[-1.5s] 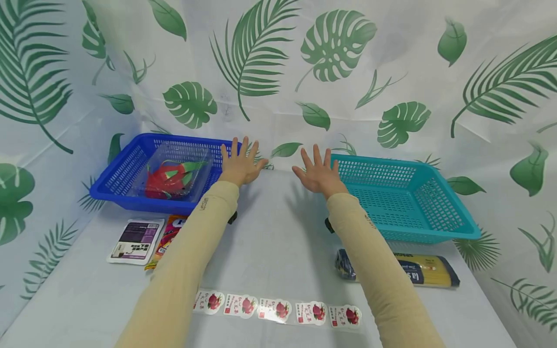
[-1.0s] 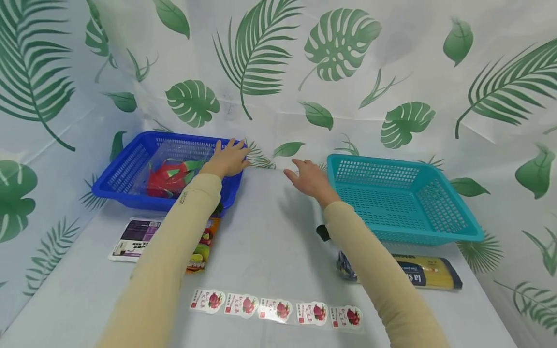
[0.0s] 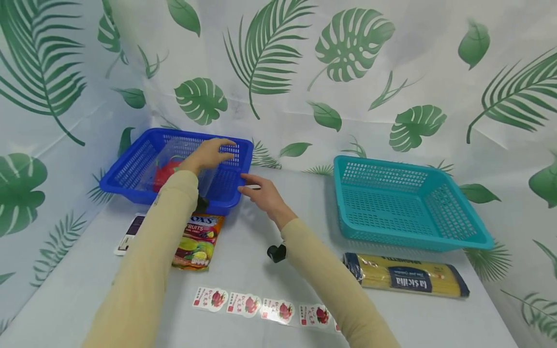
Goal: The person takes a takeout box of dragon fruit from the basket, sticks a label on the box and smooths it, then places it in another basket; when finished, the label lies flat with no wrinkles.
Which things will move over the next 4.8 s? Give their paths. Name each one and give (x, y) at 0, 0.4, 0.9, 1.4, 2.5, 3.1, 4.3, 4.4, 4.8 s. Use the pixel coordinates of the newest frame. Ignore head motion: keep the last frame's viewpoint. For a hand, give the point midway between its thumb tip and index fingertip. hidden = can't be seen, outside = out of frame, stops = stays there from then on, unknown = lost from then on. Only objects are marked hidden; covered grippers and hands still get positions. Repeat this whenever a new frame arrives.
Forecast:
clear plastic box of dragon fruit: (178, 169) (186, 170) (186, 169) (201, 172) (205, 173) (207, 172) (206, 171) (206, 171) (207, 166)
left hand: (243, 150) (204, 147) (180, 158) (196, 162) (200, 165) (201, 164) (201, 163) (201, 161) (200, 153)

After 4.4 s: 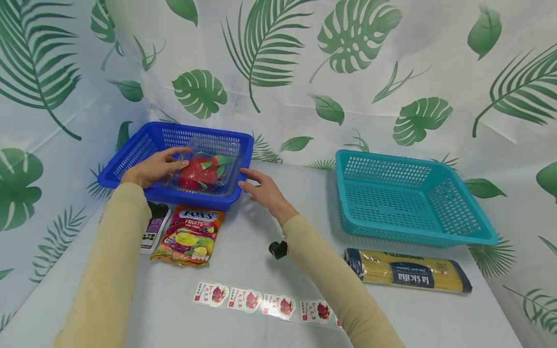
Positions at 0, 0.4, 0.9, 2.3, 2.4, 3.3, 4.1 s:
clear plastic box of dragon fruit: (205, 166) (206, 161) (208, 152) (243, 139) (247, 140) (269, 159) (276, 174)
left hand: (201, 157) (199, 148) (198, 136) (235, 125) (239, 126) (261, 147) (272, 164)
right hand: (250, 175) (250, 176) (255, 170) (280, 135) (283, 135) (305, 151) (312, 166)

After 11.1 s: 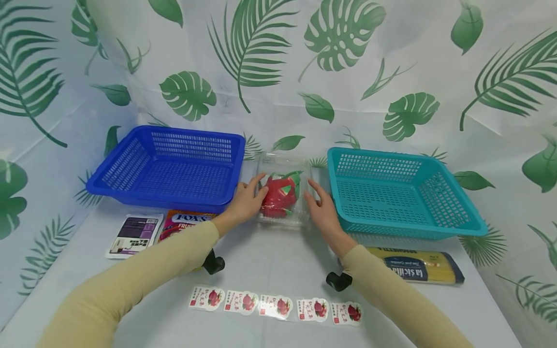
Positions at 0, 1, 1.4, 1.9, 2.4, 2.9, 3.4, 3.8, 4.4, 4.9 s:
left hand: (275, 180) (264, 218) (305, 273) (330, 302) (334, 313) stops
right hand: (316, 185) (338, 229) (367, 260) (374, 291) (363, 307) (361, 311) (359, 310) (360, 312) stops

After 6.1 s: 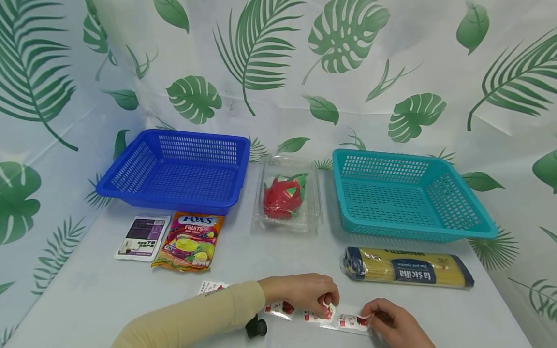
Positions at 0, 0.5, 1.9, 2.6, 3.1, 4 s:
dragon fruit label sticker: (353, 322) (358, 309) (349, 298) (344, 272) (334, 235) (331, 225)
left hand: (340, 310) (342, 309) (350, 295) (348, 268) (340, 234) (337, 223)
right hand: (372, 315) (372, 300) (358, 278) (357, 265) (354, 238) (345, 226)

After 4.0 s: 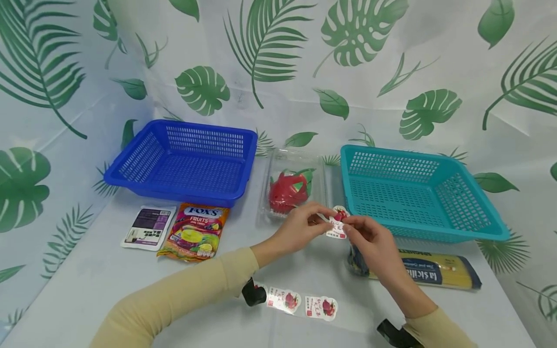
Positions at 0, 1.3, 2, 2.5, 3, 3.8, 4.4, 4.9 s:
dragon fruit label sticker: (338, 222) (307, 182) (298, 176) (298, 176) (298, 177) (297, 180) stops
left hand: (344, 220) (314, 181) (306, 174) (305, 175) stops
right hand: (352, 224) (322, 183) (313, 175) stops

